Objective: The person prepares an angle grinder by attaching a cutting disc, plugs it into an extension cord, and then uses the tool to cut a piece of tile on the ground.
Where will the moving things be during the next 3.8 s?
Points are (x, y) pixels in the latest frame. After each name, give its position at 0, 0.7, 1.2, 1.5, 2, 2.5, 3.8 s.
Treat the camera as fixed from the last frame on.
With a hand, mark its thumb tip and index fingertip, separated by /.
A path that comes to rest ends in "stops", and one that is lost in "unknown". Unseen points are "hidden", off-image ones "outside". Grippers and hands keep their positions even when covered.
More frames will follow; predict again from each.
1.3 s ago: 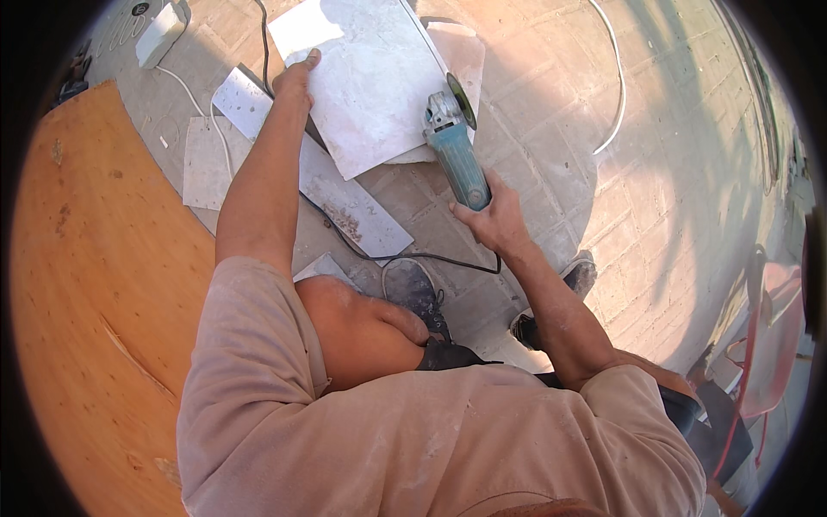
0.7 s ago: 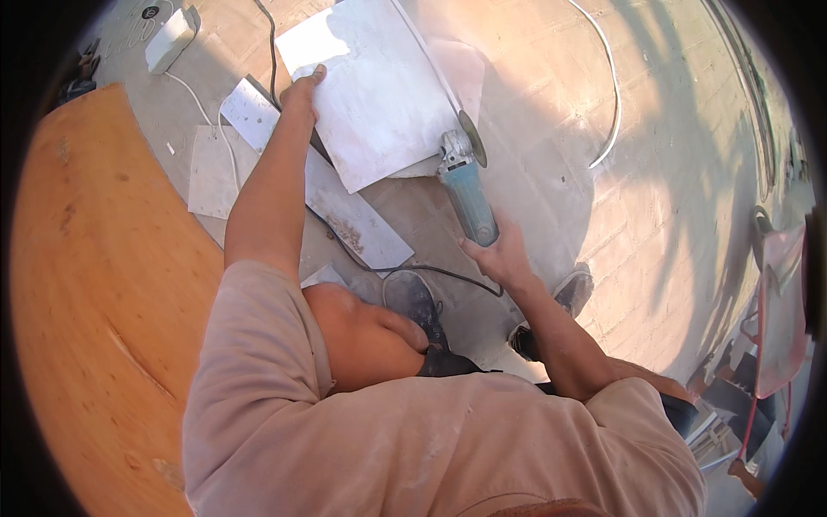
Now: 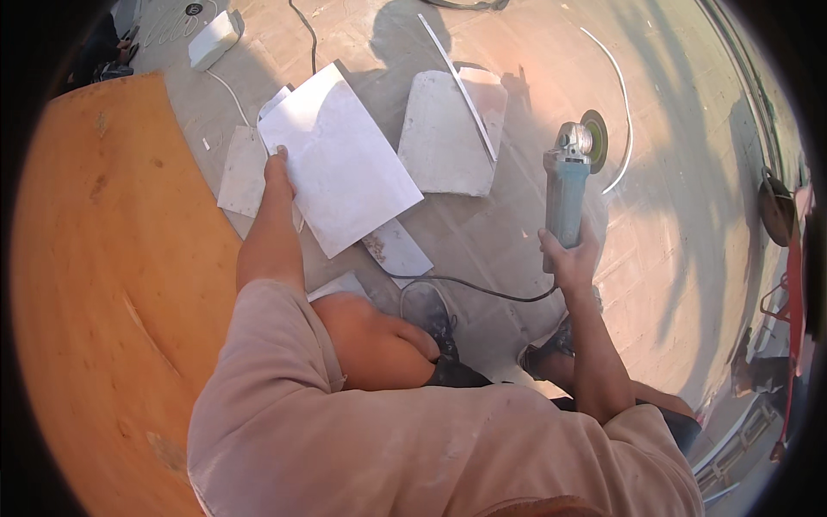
teal angle grinder: (567, 191) (582, 187) (577, 187) (587, 205) (606, 175) (637, 131) hidden
large white tile: (337, 158) (320, 179) (328, 179) stops
thin tile strip: (460, 85) (460, 85) (460, 85) (460, 85) (460, 85) (436, 78) hidden
left hand: (284, 144)/(289, 152) (279, 177)/(272, 188) (526, 253)/(510, 234) (537, 257)/(518, 240) (455, 67)/(430, 69) (425, 44)/(418, 53) unknown
right hand: (544, 229)/(560, 210) (545, 210)/(558, 200) (555, 195)/(553, 196) (560, 202)/(557, 203) (544, 204)/(577, 188) (535, 225)/(573, 201) outside

